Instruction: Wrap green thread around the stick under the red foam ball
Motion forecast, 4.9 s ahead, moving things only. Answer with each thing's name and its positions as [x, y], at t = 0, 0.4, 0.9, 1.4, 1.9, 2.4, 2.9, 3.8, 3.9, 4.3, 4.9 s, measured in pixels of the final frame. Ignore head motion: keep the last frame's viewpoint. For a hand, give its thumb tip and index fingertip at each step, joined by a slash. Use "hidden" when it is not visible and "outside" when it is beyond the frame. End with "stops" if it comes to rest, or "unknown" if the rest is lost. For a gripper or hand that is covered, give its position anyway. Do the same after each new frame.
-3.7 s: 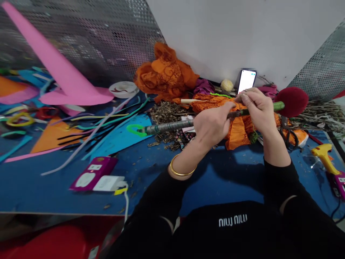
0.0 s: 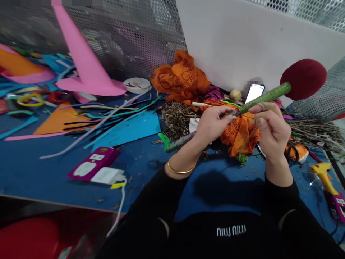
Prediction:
stick with red foam ball: [239, 112] [240, 114] [240, 121] [245, 122] [244, 122] [225, 107] [241, 111] [239, 106] [239, 106] [239, 110] [240, 116]
green thread: [257, 119] [256, 118] [252, 115] [250, 116] [253, 115] [291, 104] [288, 106] [254, 113] [254, 113] [245, 120] [252, 117]
left hand: [234, 117]/[237, 112] [234, 119]/[237, 116] [235, 123]/[238, 119] [238, 123]/[242, 118] [238, 125]/[242, 123] [217, 109]/[225, 103] [235, 119]/[240, 108] [236, 114]/[238, 108] [237, 114]/[238, 107] [236, 115]/[237, 110] [235, 121]/[238, 117]
right hand: [258, 117]/[250, 127] [258, 116]/[252, 127] [255, 109]/[251, 120] [251, 108]/[251, 119] [253, 108]/[253, 118] [320, 104]/[316, 111] [286, 102]/[284, 101] [263, 108]/[255, 123] [259, 108]/[254, 125] [245, 122]/[240, 136] [254, 118]/[249, 130]

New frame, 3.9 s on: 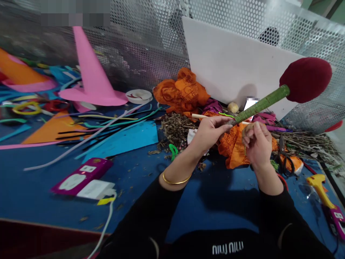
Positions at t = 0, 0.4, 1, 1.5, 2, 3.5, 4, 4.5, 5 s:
stick with red foam ball: [236, 120] [236, 124] [237, 129] [237, 136] [238, 137] [227, 132] [231, 120] [235, 122] [239, 127]
green thread: [250, 127] [242, 133] [248, 131] [246, 127] [245, 127] hidden [242, 128] [253, 130] [256, 134]
left hand: [234, 128]/[235, 121] [233, 128]/[235, 123] [232, 134]/[235, 130] [234, 137]/[236, 133] [232, 137]/[237, 130] [224, 134]/[229, 128] [227, 128]/[231, 118] [233, 129]/[235, 122] [238, 132]/[237, 128]
right hand: [254, 123]/[250, 138] [242, 136]/[238, 148] [249, 132]/[246, 143] [250, 124]/[243, 134] [245, 122]/[241, 132] unknown

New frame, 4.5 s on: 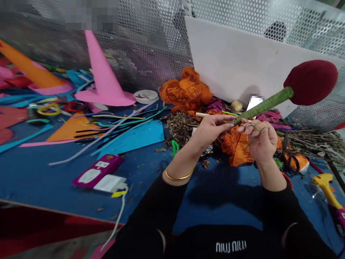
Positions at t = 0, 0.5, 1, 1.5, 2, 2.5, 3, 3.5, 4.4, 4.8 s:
stick with red foam ball: [238, 119] [242, 124] [238, 128] [239, 135] [242, 138] [241, 138] [226, 123] [231, 126] [236, 122] [241, 123]
green thread: [256, 127] [259, 131] [251, 126] [252, 125] [251, 125] [254, 131] [279, 124] [274, 124] [261, 123] [255, 132]
left hand: [236, 126]/[238, 120] [241, 129]/[240, 126] [234, 130]/[236, 126] [238, 135]/[239, 132] [239, 139]/[246, 132] [239, 138]/[244, 135] [224, 125]/[232, 118] [230, 130]/[234, 122] [237, 126]/[240, 120] [239, 128]/[241, 125]
right hand: [263, 128]/[253, 138] [265, 122]/[259, 140] [254, 125]/[247, 135] [252, 116]/[245, 122] [250, 117]/[244, 122] [253, 117]/[251, 124] [288, 121]/[290, 123] unknown

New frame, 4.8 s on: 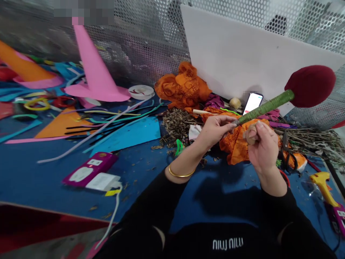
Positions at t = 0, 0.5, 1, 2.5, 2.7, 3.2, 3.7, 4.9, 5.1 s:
stick with red foam ball: [239, 121] [239, 124] [240, 132] [237, 140] [237, 139] [226, 126] [233, 123] [239, 120] [240, 121]
green thread: [253, 131] [260, 126] [253, 125] [246, 124] [248, 125] [288, 116] [276, 119] [256, 126] [258, 127]
left hand: [238, 126]/[240, 123] [237, 128]/[239, 126] [240, 134]/[241, 135] [237, 141]/[245, 136] [237, 140]/[244, 136] [225, 127]/[230, 120] [231, 130]/[236, 121] [241, 127]/[241, 123] [242, 127]/[241, 124]
right hand: [258, 119]/[252, 136] [268, 114]/[263, 130] [261, 110]/[252, 124] [243, 117]/[242, 125] [245, 118]/[246, 126] [308, 111]/[304, 117] [278, 113]/[279, 119] [268, 113]/[262, 132] [267, 113]/[262, 132]

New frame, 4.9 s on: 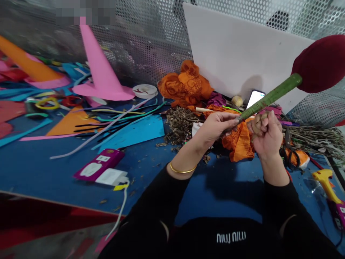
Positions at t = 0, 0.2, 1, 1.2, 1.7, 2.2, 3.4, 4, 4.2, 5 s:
stick with red foam ball: [241, 117] [242, 118] [242, 126] [241, 128] [240, 131] [239, 133] [229, 133] [228, 132] [229, 133] [233, 130]
green thread: [259, 122] [261, 123] [252, 122] [250, 122] [251, 120] [246, 121] [238, 121] [237, 120] [238, 119] [250, 119]
left hand: [244, 123]/[244, 120] [245, 123]/[243, 121] [240, 128]/[242, 130] [240, 129]/[242, 131] [239, 132]/[241, 129] [235, 133]/[241, 129] [233, 133]/[235, 133] [233, 133]/[236, 134] [233, 134]/[236, 133] [231, 130]/[234, 128]
right hand: [270, 109]/[265, 128] [270, 109]/[264, 128] [251, 119]/[245, 130] [249, 117]/[244, 129] [248, 113]/[246, 120] [244, 115]/[242, 123] [236, 119]/[235, 126] [234, 117]/[234, 125] [235, 118]/[234, 126] [249, 112]/[246, 120]

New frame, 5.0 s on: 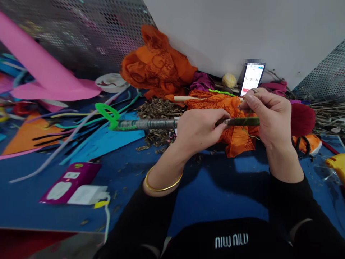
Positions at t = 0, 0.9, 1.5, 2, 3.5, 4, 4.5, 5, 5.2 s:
stick with red foam ball: [225, 122] [231, 122] [199, 99] [210, 112] [227, 99] [233, 103] [235, 117] [238, 125] [240, 125]
green thread: [246, 105] [249, 104] [293, 100] hidden [252, 111] [255, 122] [249, 117] [257, 107] [256, 108]
left hand: [223, 122]/[227, 118] [228, 123]/[240, 119] [196, 101]/[204, 90] [208, 117]/[215, 106] [229, 108]/[229, 97] [234, 111]/[235, 106] [236, 119]/[239, 113] [236, 127]/[240, 122] [239, 127]/[246, 117]
right hand: [243, 94]/[240, 108] [246, 95]/[243, 106] [324, 100]/[322, 111] unknown

